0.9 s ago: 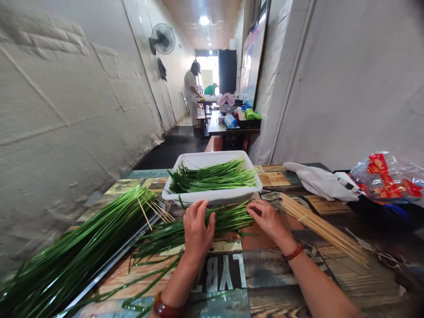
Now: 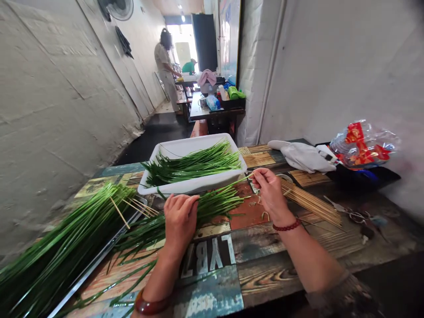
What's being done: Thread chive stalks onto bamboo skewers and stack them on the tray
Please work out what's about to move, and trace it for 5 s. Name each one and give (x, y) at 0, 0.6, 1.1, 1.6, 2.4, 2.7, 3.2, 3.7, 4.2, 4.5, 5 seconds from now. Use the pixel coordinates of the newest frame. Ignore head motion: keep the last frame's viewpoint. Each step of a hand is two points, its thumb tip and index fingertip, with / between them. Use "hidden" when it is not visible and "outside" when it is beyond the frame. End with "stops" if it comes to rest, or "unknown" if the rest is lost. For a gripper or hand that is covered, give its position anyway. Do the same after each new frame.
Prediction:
small bunch of green chives: (180, 215) (181, 217) (182, 222) (183, 223) (179, 226) (180, 227) (181, 226) (180, 224) (178, 224) (176, 225) (176, 227)
single chive stalk: (229, 185) (219, 190) (210, 194) (210, 194) (210, 194) (210, 194) (214, 200) (225, 194) (235, 196) (241, 198) (299, 174)
left hand: (195, 202)/(199, 198) (206, 211)/(211, 197) (203, 221)/(210, 202) (210, 230)/(213, 211) (214, 228)/(214, 205) (215, 226)/(209, 213) (215, 225)/(209, 211) (213, 220)/(211, 204) (210, 213)/(208, 204) (211, 213)/(209, 204) (210, 213)/(208, 200)
right hand: (255, 172)/(255, 174) (233, 197)/(228, 195) (229, 209)/(228, 209) (230, 199)/(225, 199) (223, 213)/(214, 210) (226, 195)/(219, 191) (225, 198)/(224, 199) (240, 193)/(235, 193) (248, 207)/(246, 204) (254, 198)/(253, 199) (322, 173)/(322, 177)

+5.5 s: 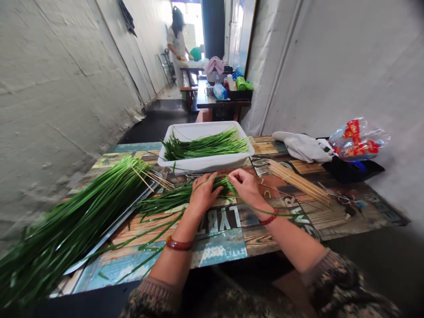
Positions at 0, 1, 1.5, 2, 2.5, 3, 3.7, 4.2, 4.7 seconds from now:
small bunch of green chives: (189, 194) (193, 196) (194, 195) (199, 192) (194, 192) (203, 196) (195, 198) (199, 203) (201, 201)
left hand: (221, 187)/(218, 173) (177, 180)/(160, 167) (220, 215)/(221, 215) (209, 203)/(203, 209) (212, 124)/(211, 132) (211, 173)/(213, 173) (161, 211)/(162, 214) (180, 166)/(181, 171) (201, 191)/(201, 186)
right hand: (233, 176)/(232, 180) (244, 192)/(244, 194) (229, 177)/(228, 180) (228, 182)/(227, 185) (228, 184)/(228, 186) (231, 188)/(229, 189) (230, 191)/(225, 186) (233, 196)/(226, 193) (235, 196)/(227, 194)

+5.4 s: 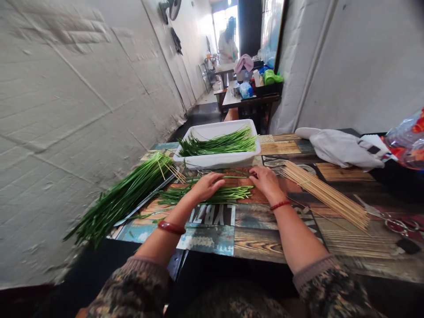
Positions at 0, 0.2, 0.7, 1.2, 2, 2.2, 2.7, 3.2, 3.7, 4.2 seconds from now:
small bunch of green chives: (205, 195) (205, 195) (205, 195) (205, 194) (196, 189) (196, 190) (196, 191) (199, 186) (190, 190) (193, 189)
single bamboo skewer: (305, 208) (305, 208) (305, 208) (305, 208) (305, 208) (305, 208) (305, 208) (305, 208) (305, 208) (292, 202)
left hand: (223, 183)/(225, 177) (218, 178)/(220, 174) (227, 181)/(231, 176) (217, 186)/(220, 184) (216, 190)/(218, 183) (217, 190)/(219, 182) (222, 191)/(226, 177) (223, 185)/(225, 173) (220, 187)/(221, 180) (231, 187)/(232, 185)
right hand: (252, 176)/(250, 175) (253, 174)/(251, 176) (244, 173)/(239, 171) (248, 168)/(243, 167) (249, 165)/(245, 164) (247, 164)/(241, 162) (242, 167)/(232, 165) (242, 166)/(239, 163) (255, 168)/(251, 165) (280, 190)/(280, 191)

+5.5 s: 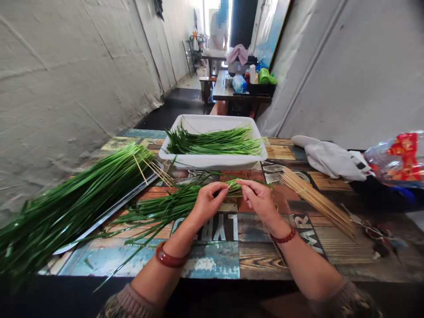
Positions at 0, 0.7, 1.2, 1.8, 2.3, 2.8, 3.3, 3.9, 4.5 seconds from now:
single bamboo skewer: (265, 226) (262, 223) stops
right hand: (242, 187)/(235, 183) (239, 192)/(238, 194) (244, 187)/(238, 185) (235, 197)/(227, 192) (236, 197)/(227, 191) (236, 197)/(226, 192) (236, 197)/(227, 192) (235, 197)/(227, 194) (234, 197)/(232, 204)

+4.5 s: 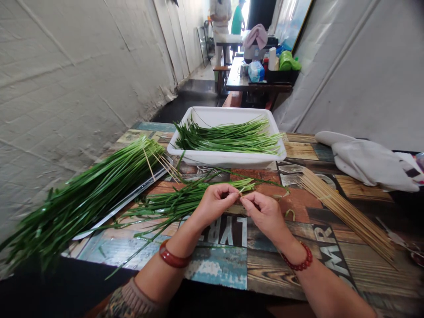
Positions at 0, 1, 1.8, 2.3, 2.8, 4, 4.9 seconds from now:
single bamboo skewer: (272, 233) (268, 237) (266, 240) (274, 237) stops
left hand: (240, 195)/(241, 200) (242, 195)/(240, 202) (237, 200)/(240, 199) (232, 188)/(232, 190) (237, 189)/(240, 186) (240, 192)/(244, 194) (240, 195)/(244, 199)
right hand: (243, 199)/(241, 206) (242, 199)/(244, 191) (241, 209)/(240, 208) (245, 200)/(242, 196) (249, 196)/(244, 193) (248, 197)/(242, 194) (246, 197)/(244, 201)

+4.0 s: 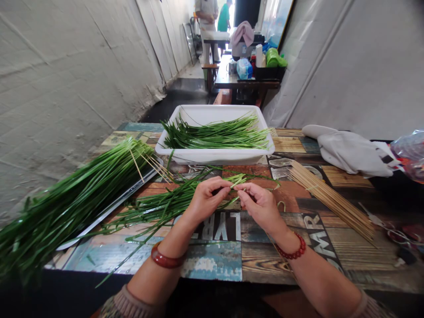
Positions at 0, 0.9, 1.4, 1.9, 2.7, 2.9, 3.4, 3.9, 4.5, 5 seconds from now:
single bamboo skewer: (264, 229) (263, 229) (264, 229) (264, 229) (263, 231) (263, 231) (265, 233) (264, 244) (263, 236) (267, 239)
left hand: (232, 188)/(236, 190) (232, 191)/(235, 195) (227, 187)/(231, 188) (233, 190)/(236, 192) (235, 190)/(237, 192) (236, 189)/(234, 196) (237, 190)/(235, 199) (239, 192)/(233, 200) (238, 188)/(231, 197) (240, 196)/(237, 203)
right hand: (239, 192)/(234, 190) (238, 193)/(236, 196) (236, 194)/(237, 198) (238, 191)/(239, 197) (239, 194)/(238, 183) (237, 195)/(237, 181) (236, 192)/(239, 193) (239, 191)/(239, 191) (236, 194)/(233, 184) (240, 199)/(238, 196)

